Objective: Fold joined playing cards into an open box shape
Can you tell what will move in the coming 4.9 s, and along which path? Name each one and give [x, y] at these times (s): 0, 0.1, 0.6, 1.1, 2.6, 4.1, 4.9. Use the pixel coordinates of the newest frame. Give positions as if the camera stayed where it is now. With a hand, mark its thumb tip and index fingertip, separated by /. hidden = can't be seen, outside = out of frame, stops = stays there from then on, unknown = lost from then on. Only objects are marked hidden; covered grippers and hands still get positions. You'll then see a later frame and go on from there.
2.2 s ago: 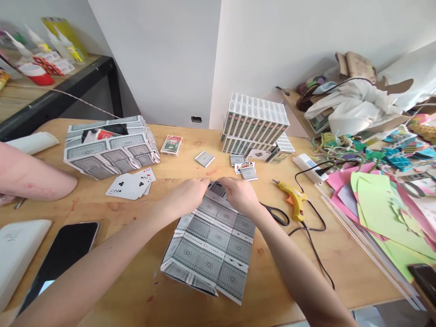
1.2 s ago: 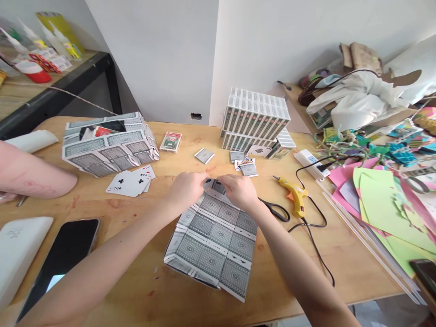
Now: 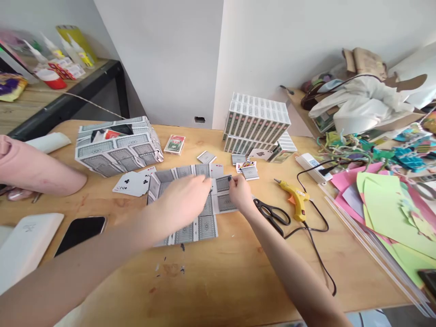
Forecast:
large folded sheet of joined playing cards: [183, 207] [174, 200] [172, 199] [168, 198] [194, 231] [205, 240] [205, 244]
small panel of folded playing cards: [225, 193] [223, 201] [220, 209] [220, 209] [218, 181] [216, 185] [216, 187]
left hand: [197, 194]/[207, 193] [193, 208]/[203, 202] [201, 207]/[207, 191] [201, 207]/[208, 191] [201, 170]/[206, 174] unknown
right hand: [231, 181]/[227, 182] [227, 187]/[224, 189] [218, 209]/[216, 206] [221, 210]/[218, 210] [225, 174]/[217, 174] [225, 179]/[216, 180] [224, 182]/[214, 183]

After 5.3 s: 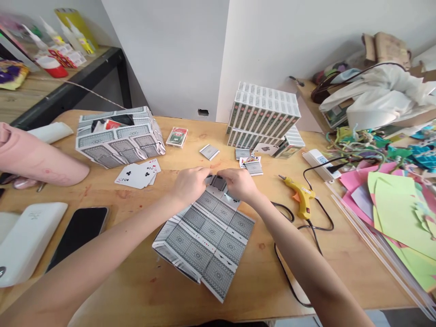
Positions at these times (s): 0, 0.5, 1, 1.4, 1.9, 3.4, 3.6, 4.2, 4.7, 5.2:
large folded sheet of joined playing cards: [205, 238] [204, 238] [203, 240] [201, 242] [201, 244] [175, 208] [171, 201] [169, 197] stops
small panel of folded playing cards: [219, 183] [218, 183] [218, 185] [219, 186] [219, 186] [223, 197] [221, 205] [223, 206] stops
left hand: [201, 178]/[209, 179] [205, 175]/[212, 177] [205, 174]/[212, 175] [205, 177]/[214, 178] [206, 175]/[214, 177] [201, 188]/[209, 191] [206, 207]/[212, 191] [206, 205]/[213, 189] [204, 205]/[211, 189] [206, 221]/[214, 194]
right hand: [227, 178]/[217, 179] [228, 179]/[217, 179] [228, 179]/[217, 179] [228, 180]/[217, 179] [228, 180]/[217, 181] [230, 189]/[226, 186] [222, 198]/[219, 196] [225, 200]/[224, 198] stops

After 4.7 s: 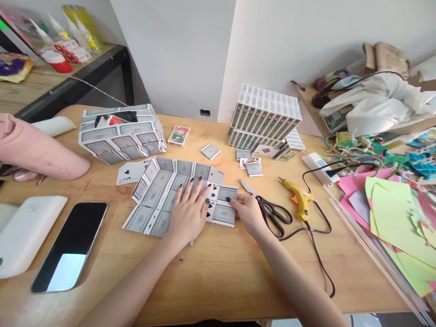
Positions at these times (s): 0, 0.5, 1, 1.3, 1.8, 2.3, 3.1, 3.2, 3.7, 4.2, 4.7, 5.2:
small panel of folded playing cards: [225, 205] [226, 204] [227, 203] [232, 201] [233, 196] [236, 199] [231, 199] [231, 199] [226, 203] stops
left hand: [204, 204]/[211, 187] [205, 219]/[214, 193] [210, 223]/[214, 194] [211, 222]/[214, 194] [210, 221]/[213, 194] [202, 185]/[212, 171] [209, 197]/[217, 190] [208, 197]/[216, 190] stops
right hand: [228, 198]/[224, 196] [228, 198]/[224, 195] [228, 197]/[226, 194] [235, 193]/[230, 190] [238, 191]/[232, 191] [239, 192]/[235, 193] [232, 189]/[227, 186] [231, 189]/[227, 187] [227, 194]/[227, 193] stops

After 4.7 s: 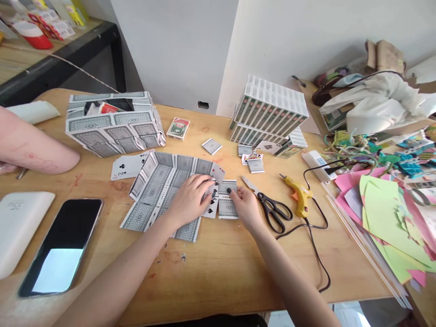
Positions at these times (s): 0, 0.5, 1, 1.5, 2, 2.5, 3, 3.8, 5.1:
left hand: [210, 194]/[217, 185] [211, 194]/[216, 184] [210, 195]/[217, 185] [210, 194]/[217, 185] [211, 194]/[216, 185] [211, 194]/[217, 186] [207, 219]/[218, 199] [211, 213]/[217, 202] [210, 213]/[215, 211]

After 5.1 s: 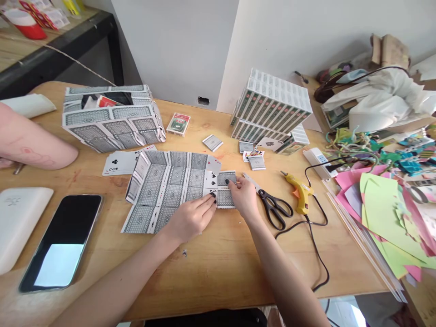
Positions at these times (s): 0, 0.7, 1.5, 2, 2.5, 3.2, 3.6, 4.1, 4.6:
large folded sheet of joined playing cards: [168, 191] [169, 193] [204, 216] [197, 201] [220, 125] [174, 132] [178, 134] [178, 135] [173, 134]
small panel of folded playing cards: [226, 189] [226, 189] [315, 147] [259, 151] [305, 142] [271, 142] [275, 145] [272, 143] [277, 133]
left hand: [211, 210]/[216, 207] [212, 211]/[217, 209] [194, 151]/[198, 162] [200, 136]/[195, 147] [180, 114]/[182, 109] [135, 107]/[141, 102] [145, 113]/[148, 107] [150, 115]/[150, 107] [139, 111]/[141, 104]
right hand: [229, 181]/[226, 182] [231, 183]/[233, 174] [306, 140]/[303, 132] [243, 164]/[245, 148] [290, 129]/[293, 127] [284, 136]/[294, 103] [283, 134]/[270, 119] [278, 133]/[266, 123] [277, 140]/[283, 133]

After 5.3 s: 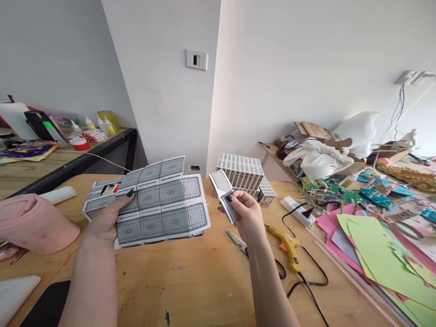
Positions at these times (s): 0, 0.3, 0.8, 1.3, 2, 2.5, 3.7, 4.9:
small panel of folded playing cards: [225, 195] [217, 200] stops
left hand: [140, 196]/[140, 191] [142, 196]/[142, 187] [141, 193]/[140, 186] [142, 194]/[143, 188] [142, 197]/[143, 188] [143, 198]/[143, 190] [139, 194]/[137, 183] [140, 195]/[139, 188]
right hand: [232, 200]/[232, 194] [225, 199]/[221, 199] [225, 199]/[225, 200] [225, 198]/[226, 200] [225, 198]/[225, 200] [227, 196]/[228, 198] [225, 196]/[227, 197] [223, 198]/[224, 199]

